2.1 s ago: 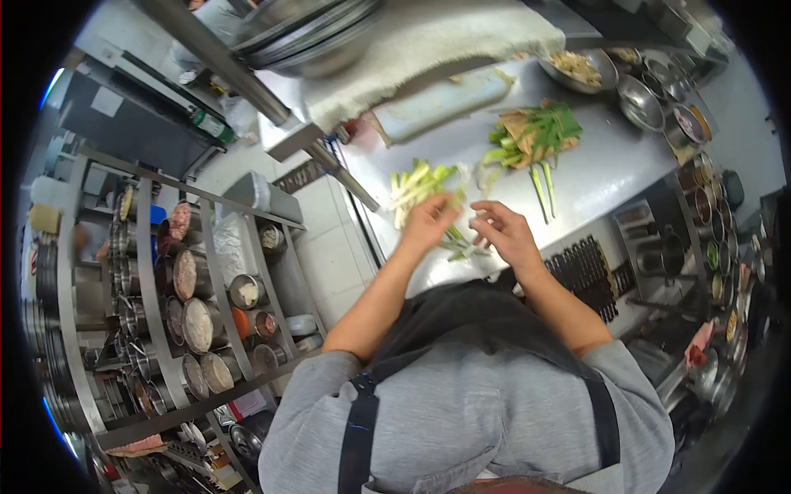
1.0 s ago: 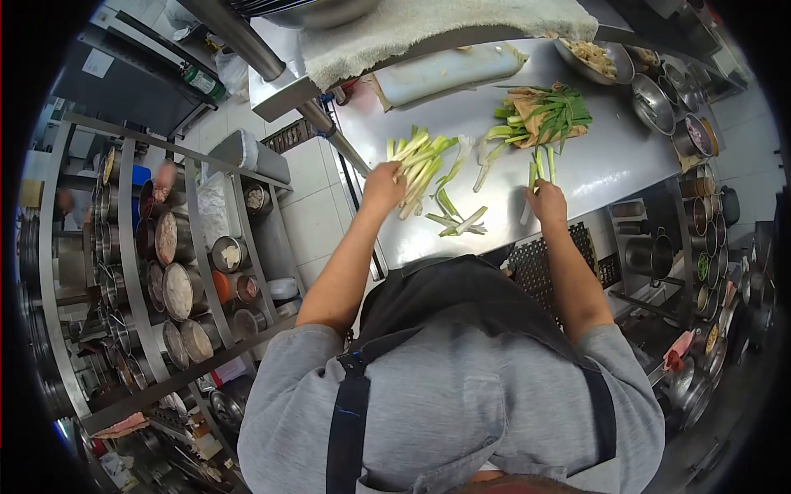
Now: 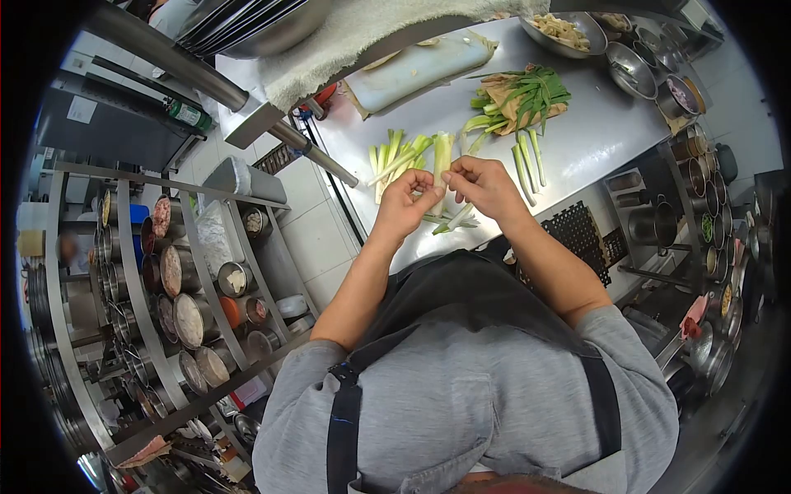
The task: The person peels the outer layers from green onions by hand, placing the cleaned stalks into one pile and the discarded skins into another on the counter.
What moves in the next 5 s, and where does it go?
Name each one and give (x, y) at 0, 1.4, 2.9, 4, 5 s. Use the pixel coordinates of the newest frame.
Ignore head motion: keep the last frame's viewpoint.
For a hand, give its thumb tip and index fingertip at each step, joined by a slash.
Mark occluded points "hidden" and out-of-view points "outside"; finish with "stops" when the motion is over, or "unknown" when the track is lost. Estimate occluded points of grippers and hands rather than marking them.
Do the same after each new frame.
left hand: (441, 190)/(437, 183) (458, 181)/(457, 173) (447, 189)/(448, 189) (455, 196)/(446, 189) (445, 192)/(440, 186)
right hand: (447, 178)/(451, 179) (458, 180)/(463, 181) (457, 195)/(454, 196) (461, 201)/(459, 205) (458, 202)/(457, 202)

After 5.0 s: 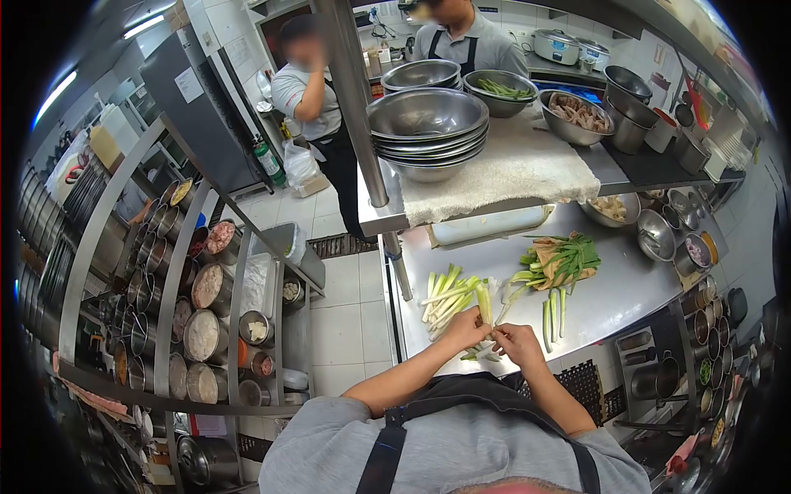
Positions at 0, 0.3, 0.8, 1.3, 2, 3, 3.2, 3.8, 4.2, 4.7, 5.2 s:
pale green onion stalk: (486, 309) (488, 310) (487, 310) (493, 307) (488, 307) (473, 299) (475, 301) (470, 303) (470, 304) (488, 328) (496, 319)
translucent onion skin: hidden hidden hidden hidden hidden (494, 313) (490, 311) (484, 323) (482, 334) hidden hidden
left hand: (486, 325)/(483, 319) (490, 329)/(486, 323) (490, 326)/(487, 319) (489, 319)/(495, 315) (489, 323)/(492, 316) (480, 309)/(481, 303) (480, 310)/(483, 304) (476, 312)/(478, 305) (475, 314)/(477, 306) (484, 339)/(483, 338) (489, 326)/(492, 322)
right hand: (495, 334)/(493, 335) (496, 336)/(493, 338) (497, 333)/(497, 335) (499, 329)/(496, 332) (501, 330)/(499, 332) (500, 332)/(499, 335) (494, 330)/(493, 333) (492, 336)/(493, 335) (493, 333)/(491, 328) (492, 323)/(491, 322) (497, 316)/(500, 318)

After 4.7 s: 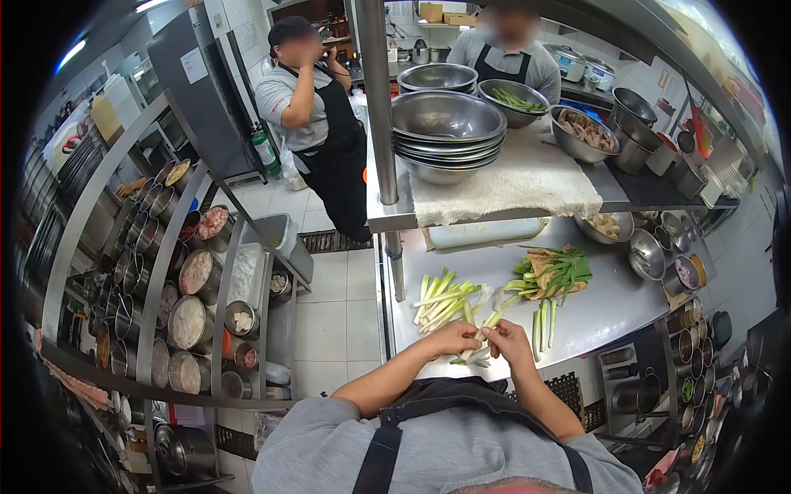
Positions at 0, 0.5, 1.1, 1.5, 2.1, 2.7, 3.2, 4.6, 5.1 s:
pale green onion stalk: (482, 333) (492, 326) (495, 328) (502, 326) (492, 326) (489, 325) (469, 313) (494, 333) (552, 318)
left hand: (477, 344)/(476, 343) (484, 331)/(486, 328) (478, 318)/(479, 319) (464, 307)/(463, 306) (486, 345)/(487, 337) (487, 337)/(484, 336) (471, 310)/(470, 312) (483, 345)/(486, 345) (445, 332)/(445, 323)
right hand: (486, 329)/(485, 328) (493, 322)/(495, 324) (496, 325)/(497, 327) (503, 322)/(503, 325) (495, 334)/(492, 333) (493, 336)/(489, 334) (490, 338)/(488, 333) (488, 339)/(487, 337) (541, 325)/(547, 324)

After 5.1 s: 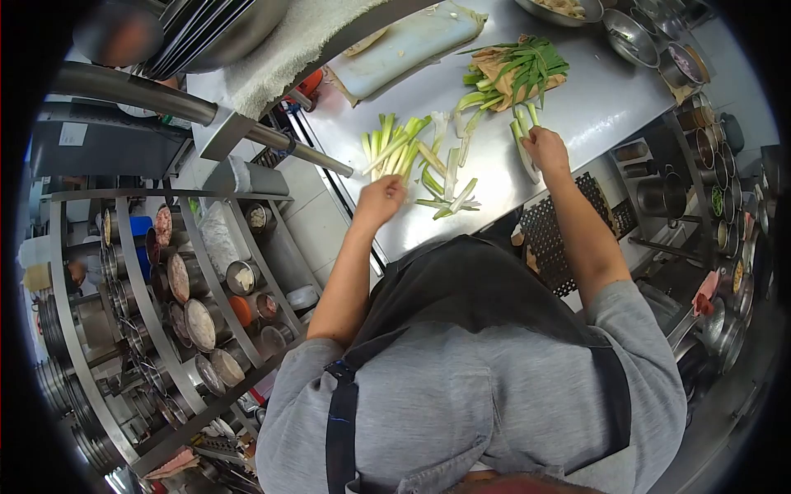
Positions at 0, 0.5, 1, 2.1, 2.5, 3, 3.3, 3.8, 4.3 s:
green onion stalk: hidden (383, 150) (432, 165) (385, 153) (373, 161) (429, 175) (542, 140) stops
thick green onion stalk: hidden hidden hidden hidden hidden hidden (403, 150) (400, 149) (445, 154)
pale green onion skin: hidden hidden hidden (446, 166) (454, 174) (463, 166) (463, 166) (463, 166) hidden
left hand: (406, 192)/(402, 180) (385, 156)/(380, 148) (434, 169)/(431, 167) (394, 145)/(402, 153) (377, 150)/(382, 155) (431, 180)/(434, 179) (390, 174)/(386, 169) (399, 175)/(388, 172) (434, 194)/(432, 188)
right hand: (524, 140)/(531, 137) (509, 154)/(509, 144) (441, 158)/(441, 163) (457, 180)/(450, 174) (456, 185)/(458, 182) (452, 200)/(459, 205) (539, 156)/(540, 164) (543, 161)/(548, 155) (477, 153)/(474, 145)

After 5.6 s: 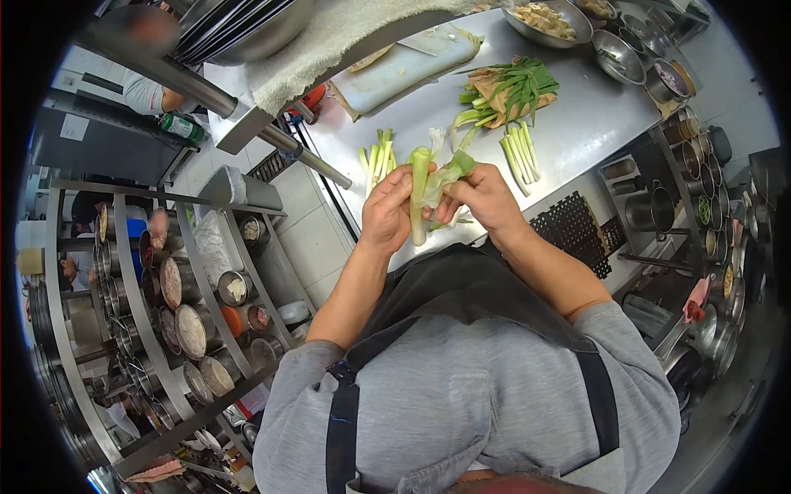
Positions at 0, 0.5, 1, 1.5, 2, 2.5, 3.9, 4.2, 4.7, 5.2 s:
thick green onion stalk: (419, 195) (397, 176) (394, 185) (416, 191) (414, 183) (395, 161) (412, 153) (415, 158) (397, 162) (378, 158)
wide translucent onion skin: hidden hidden hidden hidden (435, 171) (439, 157) hidden hidden hidden (455, 182)
left hand: (410, 179)/(428, 164) (388, 157)/(388, 147) (384, 165)/(383, 157) (408, 167)/(410, 155) (402, 181)/(409, 161) (416, 166)/(407, 155) (421, 162)/(425, 145) (427, 164)/(429, 149) (406, 155)/(408, 149) (377, 142)/(383, 139)
right hand: (446, 183)/(437, 187) (455, 192)/(446, 189) (448, 188)/(458, 183) (434, 205)/(435, 205) (444, 182)/(443, 189) (449, 172)/(448, 181) (431, 201)/(427, 199) (434, 204)/(431, 207) (430, 198)/(424, 204) (429, 221)/(430, 228)

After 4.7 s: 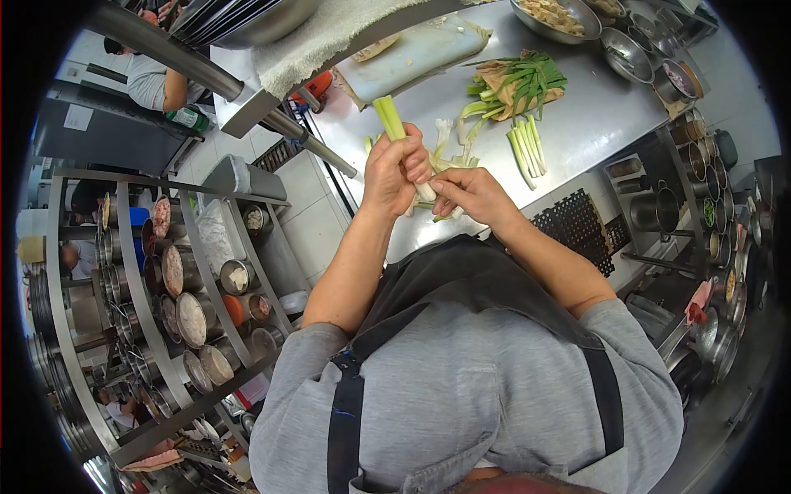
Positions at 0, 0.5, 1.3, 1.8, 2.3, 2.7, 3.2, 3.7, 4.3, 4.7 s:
thick green onion stalk: (404, 148) (385, 143) (448, 152) (544, 141) (541, 142) (549, 142) stops
green onion stalk: hidden hidden hidden (399, 170) (399, 169) (432, 154) (449, 157) (417, 157) (458, 173) (437, 174)
thin green-tipped onion skin: hidden hidden hidden hidden hidden hidden (464, 144) (478, 154) hidden hidden
left hand: (413, 142)/(415, 136) (384, 129)/(390, 126) (440, 161)/(437, 149) (375, 185)/(370, 178) (408, 183)/(403, 182) (424, 175)/(426, 178) (449, 174)/(446, 171) (419, 162)/(423, 165) (448, 187)/(448, 182) (436, 183)/(428, 174)
right hand: (436, 186)/(430, 193) (434, 210)/(435, 218) (459, 192)/(459, 193) (552, 163)/(558, 160) (552, 162)/(555, 152) (494, 170)/(491, 164) (455, 159)/(455, 164) (477, 150)/(470, 146) (454, 167)/(458, 169) (489, 146)/(486, 145)

